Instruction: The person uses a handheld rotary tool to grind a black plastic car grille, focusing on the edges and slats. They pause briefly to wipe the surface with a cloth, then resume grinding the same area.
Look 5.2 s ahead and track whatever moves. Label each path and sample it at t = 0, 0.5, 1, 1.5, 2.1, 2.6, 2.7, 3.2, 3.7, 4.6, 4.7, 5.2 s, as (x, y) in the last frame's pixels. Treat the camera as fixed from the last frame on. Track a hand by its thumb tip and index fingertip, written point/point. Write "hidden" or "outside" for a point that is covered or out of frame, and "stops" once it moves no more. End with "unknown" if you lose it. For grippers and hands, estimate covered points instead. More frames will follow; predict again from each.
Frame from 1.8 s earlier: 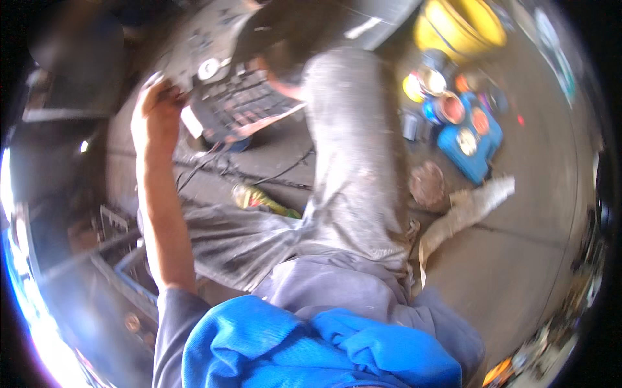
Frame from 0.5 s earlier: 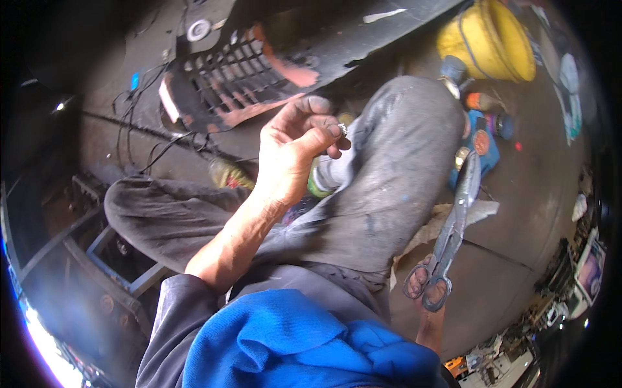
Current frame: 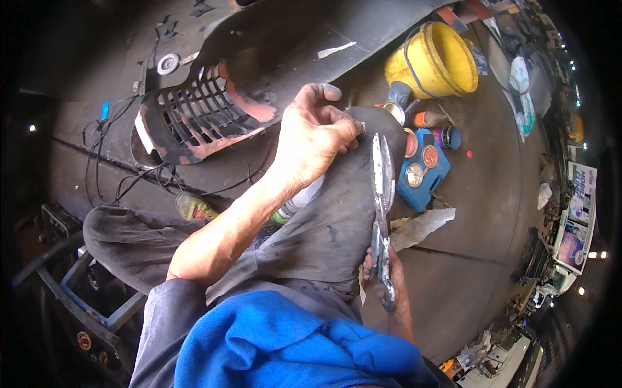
large metal scissors: (382, 223) (378, 223) (379, 222) (378, 222) (326, 272) (321, 287) (321, 287) (321, 287) (321, 287) hidden hidden hidden
small piece of metal mesh: (362, 126) (373, 137) (373, 137) (375, 137) (336, 116) (329, 212) (334, 226) (361, 200) (324, 173) (287, 146) (287, 147) (268, 136)
left hand: (358, 125)/(334, 97) (367, 134)/(346, 106) (366, 136)/(346, 105) (369, 142)/(349, 107) (325, 120)/(319, 87) (326, 219)/(318, 172) (320, 251)/(320, 207) outside outside/(291, 374) (283, 149)/(291, 153) (283, 149)/(290, 154) (266, 135)/(267, 140)
right hand: (389, 243)/(366, 249) (354, 274)/(371, 252) (354, 272)/(372, 253) (350, 276)/(368, 253) (363, 302)/(359, 278) (335, 219)/(341, 210) (342, 218)/(346, 213) (365, 197)/(368, 193) (435, 200)/(437, 191) (296, 147)/(291, 139) (294, 150)/(290, 140) (274, 138)/(275, 128)

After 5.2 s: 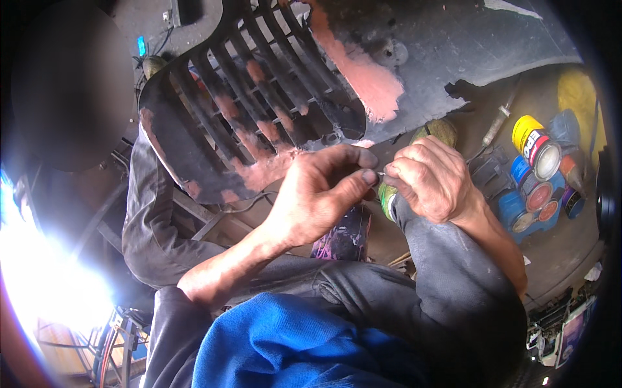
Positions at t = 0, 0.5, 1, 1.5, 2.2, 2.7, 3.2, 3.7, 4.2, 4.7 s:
corded soldering-iron-like hand tool: (499, 120) (499, 120) (499, 120) (499, 120) (499, 120) (495, 115) (531, 158) (498, 148) (393, 167) (373, 169)
left hand: (376, 179)/(376, 169) (363, 189)/(363, 176) (273, 103)/(292, 84) (300, 103)/(316, 96) (296, 107)/(322, 102) (291, 99)/(322, 101) (299, 107)/(326, 99) (301, 105)/(333, 98) (301, 103)/(335, 95) (301, 104)/(328, 96)
right hand: (389, 175)/(396, 168) (378, 178)/(385, 175) (346, 102)/(345, 94) (351, 111)/(356, 112) (473, 101)/(466, 86) (481, 123)/(497, 123) (531, 188)/(540, 162) (486, 207)/(503, 155) (389, 204)/(395, 180) (379, 194)/(373, 169)

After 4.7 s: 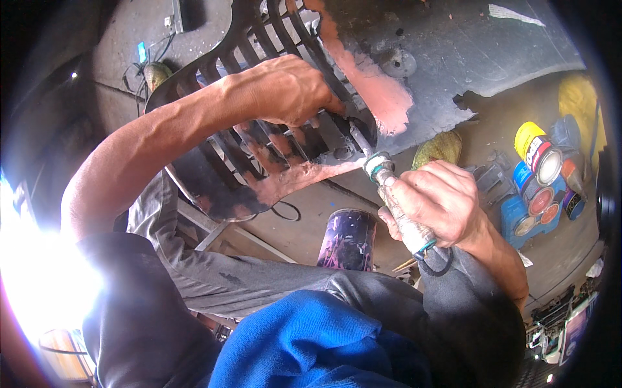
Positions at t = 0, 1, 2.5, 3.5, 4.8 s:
corded soldering-iron-like hand tool: (386, 181) (386, 180) (396, 167) (398, 163) (392, 166)
left hand: (311, 114)/(338, 106) (314, 102)/(341, 107) (343, 158)/(351, 149) (370, 154)/(352, 126) (368, 153)/(344, 124)
right hand: (393, 207)/(389, 183) (394, 211)/(389, 188) (402, 195)/(396, 160) (412, 196)/(404, 162) (407, 196)/(396, 169)

